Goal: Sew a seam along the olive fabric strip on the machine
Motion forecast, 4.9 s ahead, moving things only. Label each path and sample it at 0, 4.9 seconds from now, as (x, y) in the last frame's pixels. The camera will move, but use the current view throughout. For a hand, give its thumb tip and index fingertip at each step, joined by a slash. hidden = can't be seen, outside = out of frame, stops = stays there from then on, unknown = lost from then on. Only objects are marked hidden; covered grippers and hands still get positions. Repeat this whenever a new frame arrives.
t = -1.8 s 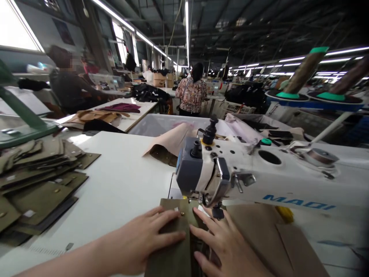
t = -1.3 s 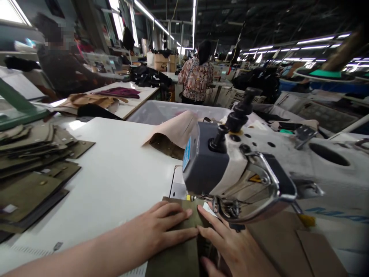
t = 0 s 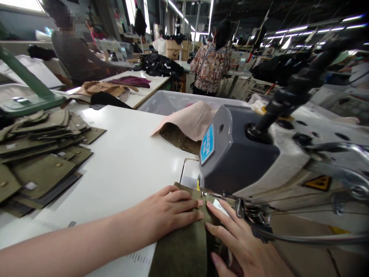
olive fabric strip: (183, 239) (181, 229)
left hand: (190, 223)/(205, 217) (176, 229)/(200, 223)

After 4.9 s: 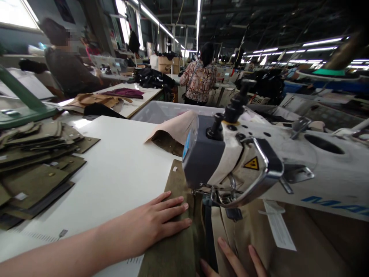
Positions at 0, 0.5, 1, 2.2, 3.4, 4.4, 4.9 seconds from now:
olive fabric strip: (175, 231) (174, 231) (176, 230) (172, 248) (178, 222) (180, 191) (178, 184)
tan garment panel with olive edge: hidden hidden (266, 241) outside (271, 248) (272, 230) (271, 234)
left hand: (170, 231)/(193, 223) (173, 235)/(194, 226) (167, 235)/(193, 215) outside outside/(196, 264) (186, 212)/(194, 205) (179, 196)/(191, 199)

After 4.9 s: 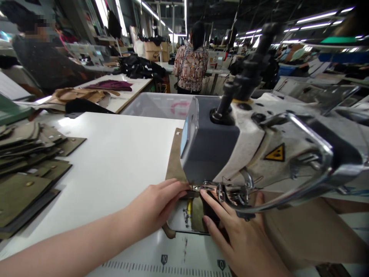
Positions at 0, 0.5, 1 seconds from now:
tan garment panel with olive edge: (277, 223) (270, 217) (274, 216)
left hand: (179, 194)/(192, 195) (186, 232)/(198, 230) (185, 211)/(194, 206)
right hand: (208, 218)/(201, 192) (208, 221)/(202, 198) (210, 200)/(201, 201)

